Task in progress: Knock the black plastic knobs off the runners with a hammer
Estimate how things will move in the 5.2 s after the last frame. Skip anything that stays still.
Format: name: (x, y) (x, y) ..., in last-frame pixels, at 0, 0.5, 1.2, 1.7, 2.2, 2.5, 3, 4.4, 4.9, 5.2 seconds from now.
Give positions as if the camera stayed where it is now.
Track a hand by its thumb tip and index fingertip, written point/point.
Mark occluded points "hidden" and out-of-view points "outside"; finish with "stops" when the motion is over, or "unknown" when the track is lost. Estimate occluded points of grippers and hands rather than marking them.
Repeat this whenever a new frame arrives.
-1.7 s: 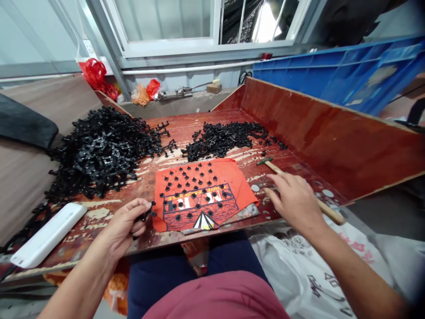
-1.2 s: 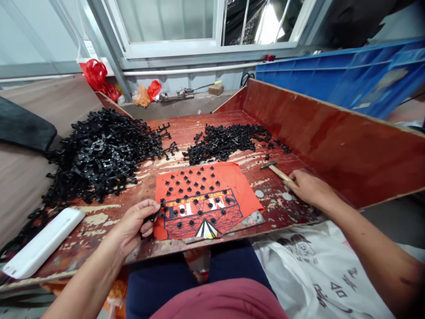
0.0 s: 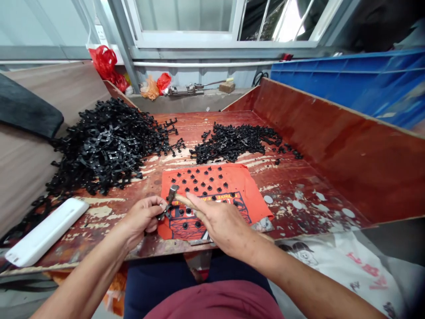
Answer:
hammer with green head and wooden handle: (190, 204) (196, 201) (182, 194) (192, 195) (206, 204) (200, 203) (179, 193) (166, 184) (254, 224) (258, 220)
black plastic runner: (164, 211) (164, 212) (163, 212) (148, 194) (156, 194) (158, 194) (155, 193) (154, 198) hidden hidden
left hand: (172, 206)/(164, 208) (171, 205)/(163, 207) (172, 206)/(164, 208) (158, 197)/(151, 189) (165, 194)/(157, 191) (167, 196)/(160, 193) (166, 195)/(157, 190) (169, 202)/(164, 197) unknown
right hand: (198, 213)/(180, 194) (207, 209)/(206, 211) (192, 207)/(179, 188) (214, 204)/(200, 184) (217, 214)/(206, 195) (213, 214)/(199, 197) (191, 200)/(178, 185) (186, 198)/(175, 181) (241, 239)/(225, 215) (241, 243)/(225, 213)

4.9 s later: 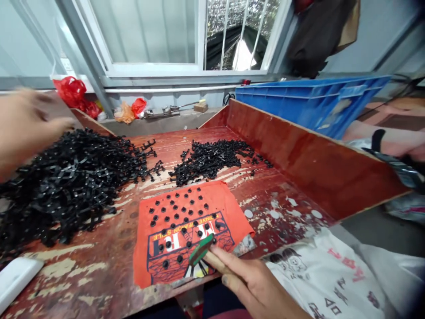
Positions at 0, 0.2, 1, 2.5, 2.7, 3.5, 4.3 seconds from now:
hammer with green head and wooden handle: (220, 267) (219, 264) (233, 255) hidden (192, 265) (217, 266) (213, 260)
black plastic runner: hidden hidden (166, 166) (157, 285) (166, 285) (126, 283) (148, 251)
right hand: (222, 272)/(204, 247) (223, 276)/(204, 245) (231, 263)/(211, 240) unknown

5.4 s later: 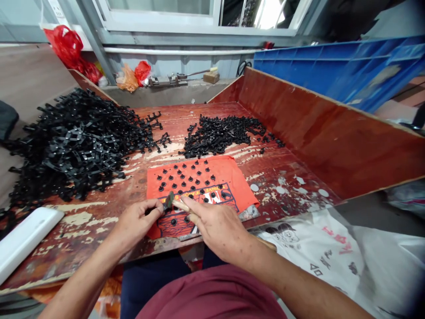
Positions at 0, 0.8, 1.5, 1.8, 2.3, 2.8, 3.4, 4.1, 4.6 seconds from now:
hammer with green head and wooden handle: (186, 208) (187, 196) (190, 214) (189, 235) (186, 256) (185, 273) (235, 240) (221, 229) (198, 232)
black plastic runner: (159, 210) (159, 208) (157, 228) (169, 239) (162, 229) (146, 243) (162, 229) (166, 225) (165, 225)
left hand: (166, 208)/(167, 214) (166, 208)/(164, 216) (169, 224)/(157, 205) (170, 227)/(167, 225) (162, 242)/(157, 231) (154, 238)/(154, 233) (170, 225)/(163, 228) (174, 219)/(163, 222) (174, 219)/(162, 222)
right hand: (193, 215)/(180, 198) (192, 208)/(180, 188) (183, 228)/(185, 226) (178, 249)/(176, 244) (185, 263)/(180, 263) (169, 288)/(163, 271) (222, 242)/(218, 240) (223, 236)/(210, 217) (205, 235)/(189, 216)

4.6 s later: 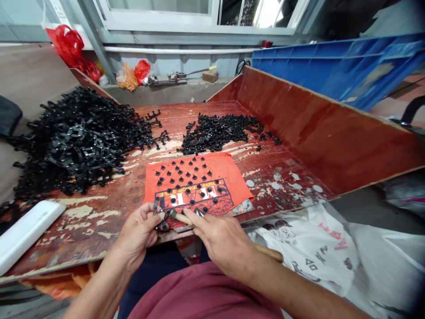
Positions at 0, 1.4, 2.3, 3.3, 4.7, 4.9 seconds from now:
hammer with green head and wooden handle: (193, 222) (192, 203) (213, 204) (191, 192) (191, 191) (198, 188)
black plastic runner: (161, 216) (163, 212) (159, 216) (165, 208) (165, 210) (162, 212)
left hand: (170, 211)/(159, 214) (171, 206)/(161, 210) (167, 199)/(161, 215) (174, 197)/(171, 210) (173, 200)/(169, 214) (168, 197)/(171, 205)
right hand: (199, 226)/(185, 208) (198, 217)/(186, 193) (217, 210)/(206, 188) (194, 204)/(181, 184) (194, 203)/(181, 185) (199, 197)/(188, 177)

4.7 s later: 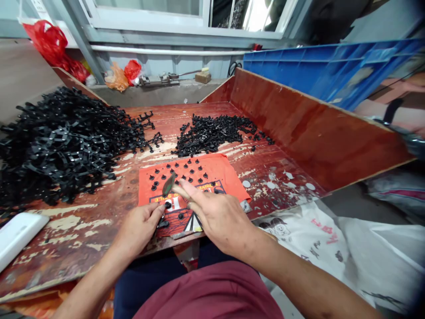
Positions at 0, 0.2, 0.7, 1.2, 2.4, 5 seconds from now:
hammer with green head and wooden handle: (187, 196) (194, 192) (219, 207) (201, 216) (194, 231) (240, 192)
black plastic runner: (161, 217) (157, 220) (169, 215) (160, 222) (164, 245) hidden
left hand: (169, 206)/(165, 220) (163, 203)/(166, 211) (169, 215)/(170, 206) (161, 218)/(160, 210) (166, 246)/(161, 230) (181, 125)/(175, 122)
right hand: (190, 208)/(177, 190) (195, 201)/(184, 181) (221, 214)/(207, 198) (194, 227)/(192, 226) (185, 240)/(181, 242) (240, 197)/(232, 179)

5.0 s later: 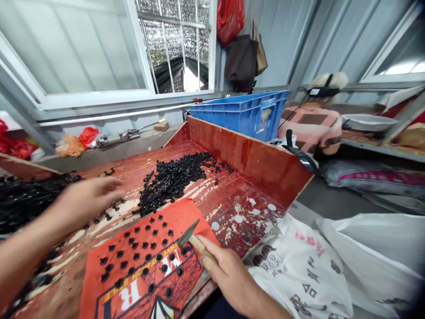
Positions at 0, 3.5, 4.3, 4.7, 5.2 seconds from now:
hammer with green head and wooden handle: (202, 250) outside (172, 296) (168, 287) (127, 265)
black plastic runner: hidden outside (77, 293) (88, 290) (92, 282)
left hand: (129, 192)/(126, 187) outside (89, 278)/(84, 291) (98, 277)/(91, 292) (99, 276)/(93, 291)
right hand: (203, 257)/(192, 235) outside (173, 310)/(160, 297) (165, 299)/(153, 284) (135, 273)/(116, 257)

